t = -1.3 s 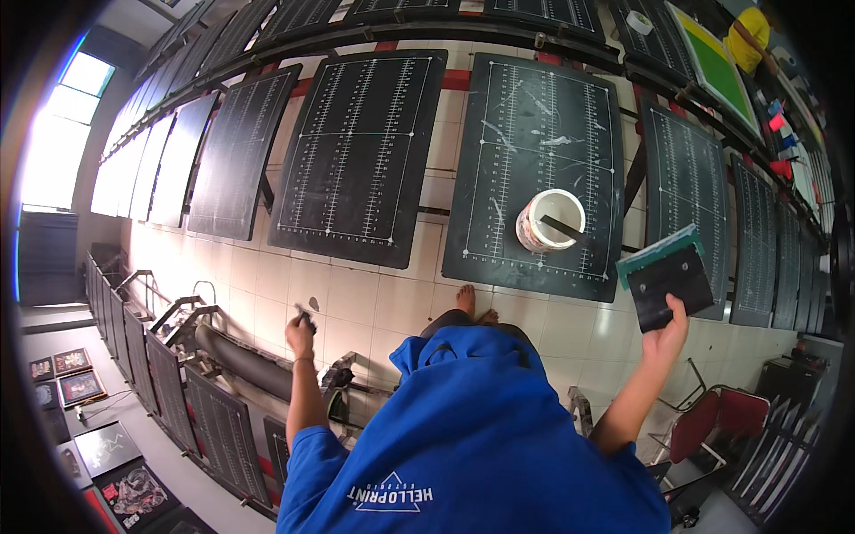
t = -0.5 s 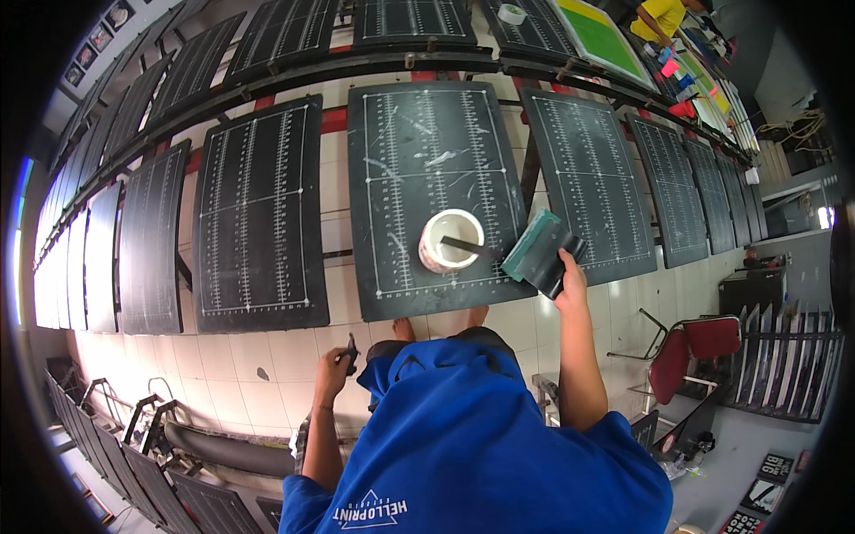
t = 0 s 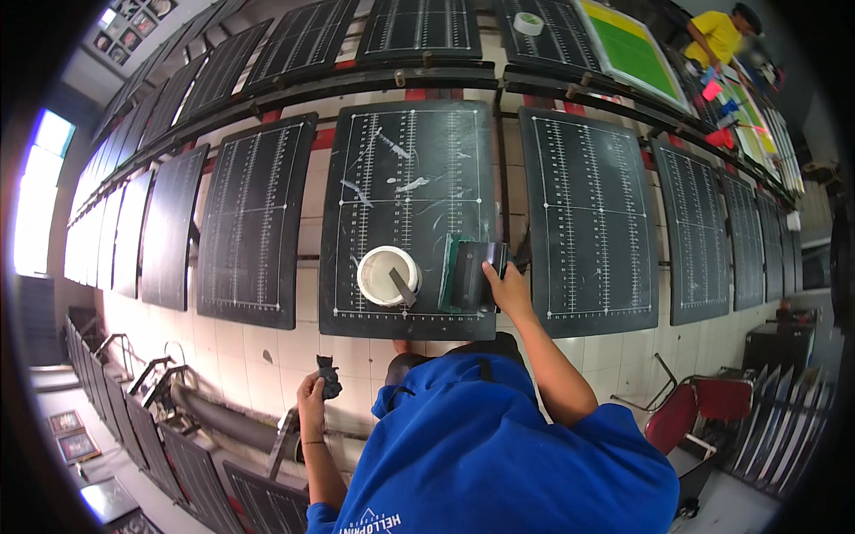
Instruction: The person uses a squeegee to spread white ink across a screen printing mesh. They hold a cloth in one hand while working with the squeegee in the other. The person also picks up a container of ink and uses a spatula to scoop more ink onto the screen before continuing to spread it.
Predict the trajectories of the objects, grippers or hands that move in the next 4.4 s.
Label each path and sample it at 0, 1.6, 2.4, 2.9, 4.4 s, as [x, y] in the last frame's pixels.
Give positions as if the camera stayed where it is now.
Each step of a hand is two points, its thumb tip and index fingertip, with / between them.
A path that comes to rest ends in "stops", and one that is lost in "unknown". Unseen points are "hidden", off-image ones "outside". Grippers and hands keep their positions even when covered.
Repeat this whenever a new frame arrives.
black squeegee with green blade: [472, 275] [478, 291] stops
dark crumpled cloth: [327, 379] [589, 268] [595, 267] stops
white ink container: [387, 276] [690, 240] [647, 237] [526, 241] [313, 227]
long dark spatula: [402, 287] [710, 255] [675, 245] [643, 230] [452, 140]
left hand: [320, 379]/[326, 372] [583, 269]/[577, 262] [598, 286]/[592, 247] [482, 291]/[485, 240] [295, 266]/[323, 239]
right hand: [487, 266]/[498, 271] [658, 269]/[686, 232] [641, 299]/[647, 214] [623, 227]/[618, 211] [503, 143]/[496, 146]

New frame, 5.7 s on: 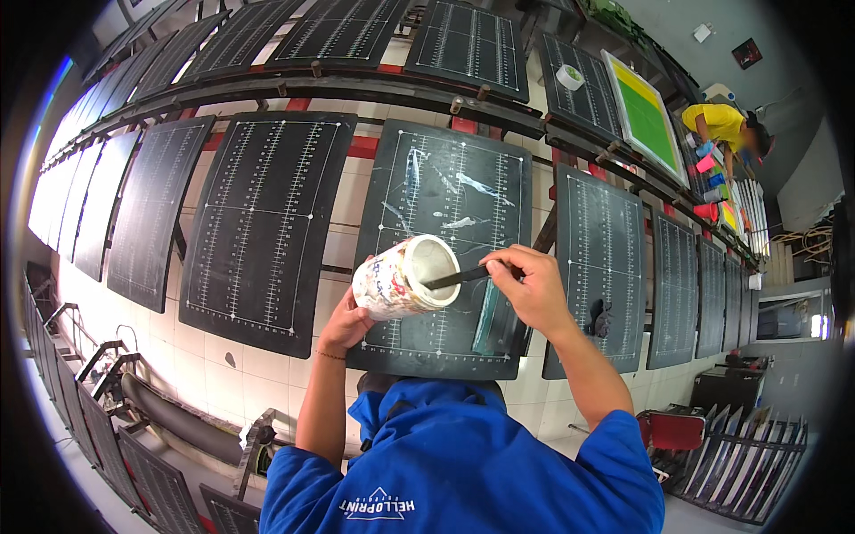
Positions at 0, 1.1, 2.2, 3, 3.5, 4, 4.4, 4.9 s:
white ink container: [406, 278] [373, 287] [377, 309] [481, 303] [652, 333] [690, 336] [676, 336] [682, 338]
long dark spatula: [464, 276] [515, 249] [504, 222] [591, 262] [684, 343] [708, 342] [700, 337] [696, 336]
left hand: [365, 309]/[375, 264] [337, 320]/[355, 289] [335, 339]/[351, 305] [426, 327]/[439, 293] [609, 336]/[607, 321] [671, 330]/[669, 334] [654, 333]/[651, 336] [617, 316]/[613, 317]
right hand: [495, 262]/[490, 258] [556, 255]/[552, 258] [536, 264]/[532, 253] [630, 301]/[633, 290] [697, 345]/[697, 340] [713, 343]/[709, 342] stops

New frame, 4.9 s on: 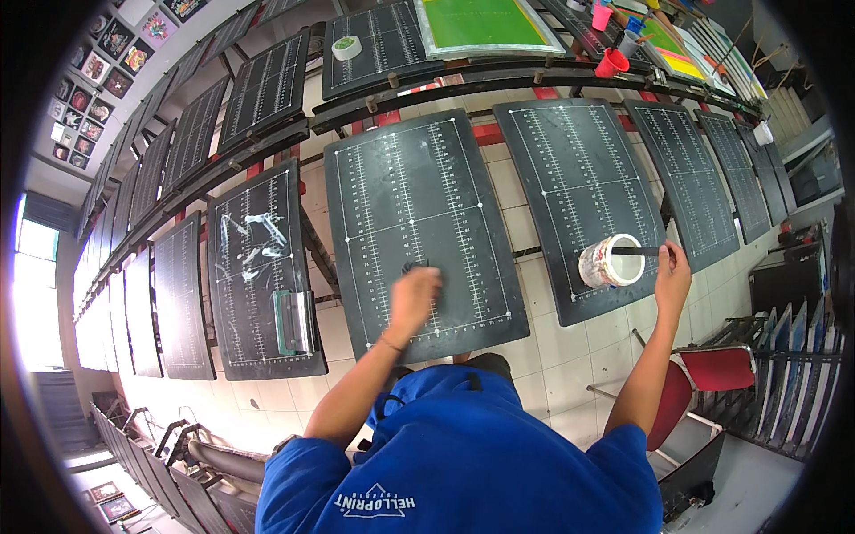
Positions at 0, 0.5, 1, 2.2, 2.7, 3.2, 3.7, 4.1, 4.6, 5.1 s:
black squeegee with green blade: [294, 322] [294, 322] [294, 322] [246, 221] [237, 356] [245, 365] [210, 242] [221, 280] [207, 249] [254, 363]
dark crumpled cloth: [417, 272] [421, 288] [304, 350] [253, 420] [252, 407] [263, 407] [266, 415] [272, 407] [272, 412] [260, 399]
left hand: [433, 276]/[437, 277] [413, 292]/[409, 284] [297, 353]/[300, 354] [255, 427]/[255, 425] [254, 413]/[255, 411] [263, 411]/[265, 409] [266, 420]/[267, 418] [272, 412]/[273, 411] [272, 418]/[273, 417] [258, 403]/[260, 400]
right hand: [664, 248]/[668, 242] [678, 275]/[687, 265] [381, 316]/[382, 306] [262, 210]/[258, 198] [252, 359]/[244, 347] [265, 374]/[252, 361] [225, 232]/[223, 229] [237, 277]/[230, 269] [222, 244]/[222, 241] [275, 370]/[257, 360]

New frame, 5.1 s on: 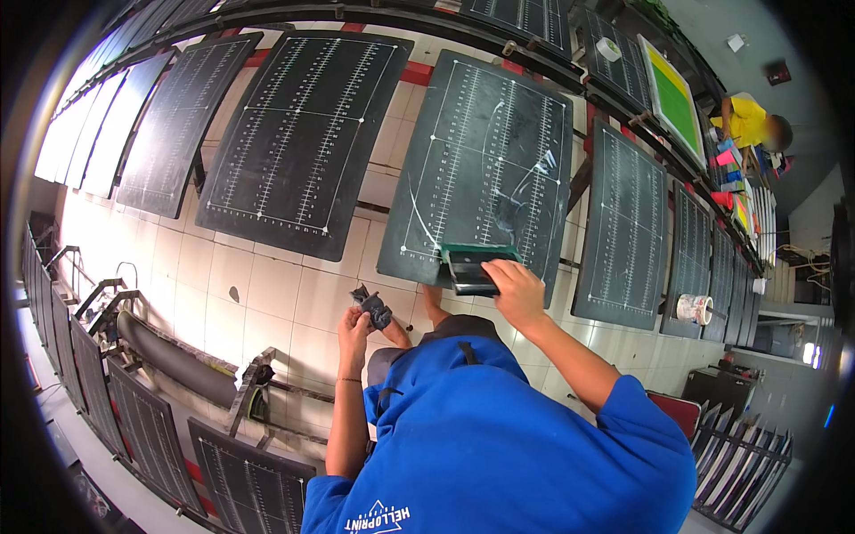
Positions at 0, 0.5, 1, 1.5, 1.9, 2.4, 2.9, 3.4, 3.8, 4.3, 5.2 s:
black squeegee with green blade: [476, 267] [461, 281] [525, 117] [514, 129] [507, 131] [489, 272] [512, 106] [480, 230] [524, 90] [501, 211] [534, 152]
dark crumpled cloth: [373, 308] [401, 310] [389, 320] [397, 313] [396, 316] [403, 311] [388, 320] [415, 311] [384, 330] [400, 313] [394, 320]
left hand: [366, 313]/[368, 308] [394, 314]/[395, 311] [384, 324]/[383, 324] [389, 314]/[389, 311] [390, 318]/[389, 316] [396, 313]/[398, 311] [383, 323]/[381, 321] [407, 309]/[406, 306] [379, 334]/[378, 332] [394, 319]/[393, 316] [388, 323]/[386, 321]
right hand: [499, 287]/[488, 265] [471, 301]/[471, 279] [544, 136]/[537, 121] [535, 145]/[528, 130] [528, 148]/[522, 134] [508, 295]/[500, 267] [531, 121]/[525, 105] [503, 248]/[490, 229] [544, 99]/[539, 92] [530, 227]/[518, 207] [554, 164]/[549, 145]

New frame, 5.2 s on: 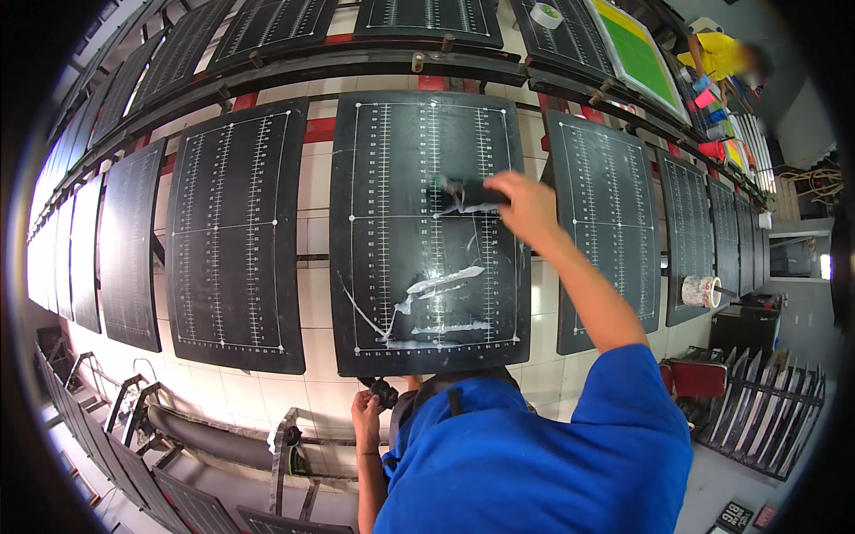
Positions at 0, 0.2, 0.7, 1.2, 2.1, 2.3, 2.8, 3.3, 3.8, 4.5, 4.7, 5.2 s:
black squeegee with green blade: [473, 194] [442, 101] [371, 217] [424, 108] [481, 185] [490, 159] [486, 188] [473, 292] [435, 307] [365, 317] [412, 361] [490, 334]
dark crumpled cloth: [381, 391] [372, 401] [377, 403] [367, 411] [376, 399] [380, 395] [400, 388] [448, 365] [470, 361] [494, 364] [487, 361] [483, 369]
left hand: [375, 396]/[374, 393] [368, 408]/[366, 406] [375, 410]/[372, 408] [365, 418]/[362, 415] [374, 405]/[372, 402] [378, 402]/[376, 399] [393, 394]/[393, 390] [441, 367]/[443, 361] [465, 366]/[465, 360] [494, 371]/[489, 368] [488, 370]/[483, 367] [484, 377]/[479, 375]
right hand: [501, 200]/[489, 180] [464, 113]/[460, 104] [399, 224]/[384, 209] [452, 110]/[439, 101] [507, 209]/[495, 191] [515, 171]/[503, 153] [520, 199]/[508, 185] [496, 305]/[486, 285] [471, 305]/[452, 295] [389, 305]/[388, 303] [430, 340]/[415, 343] [518, 308]/[494, 322]

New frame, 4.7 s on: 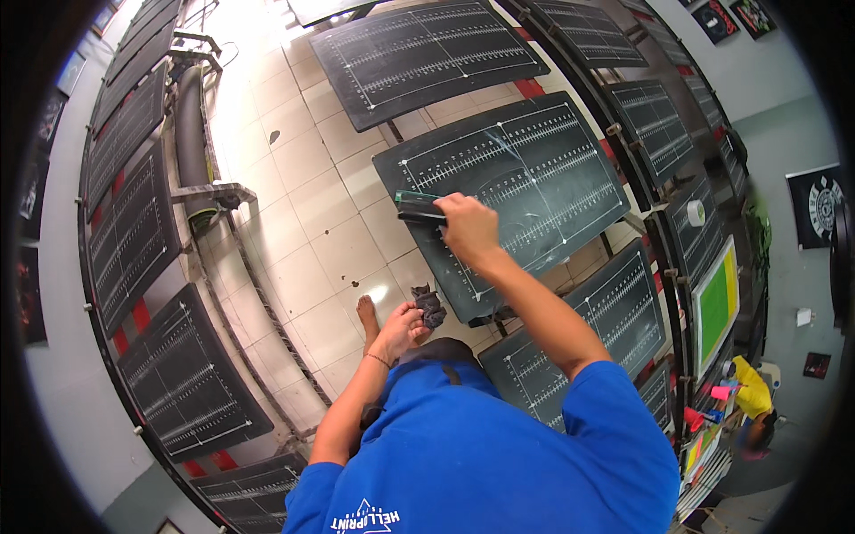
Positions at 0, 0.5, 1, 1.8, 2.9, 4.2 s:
black squeegee with green blade: [422, 208] [479, 263] [472, 241] [498, 312] [455, 244] [416, 158]
dark crumpled cloth: [427, 306] [419, 305] [448, 313] [452, 315] [438, 304] [391, 252]
left hand: [420, 310]/[419, 306] [412, 309]/[410, 305] [439, 315]/[440, 310] [443, 318]/[444, 313] [431, 307]/[430, 303] [385, 255]/[383, 252]
right hand: [448, 214]/[441, 201] [514, 273]/[495, 255] [507, 247]/[486, 233] [528, 320]/[511, 309] [486, 253]/[468, 241] [447, 164]/[430, 149]

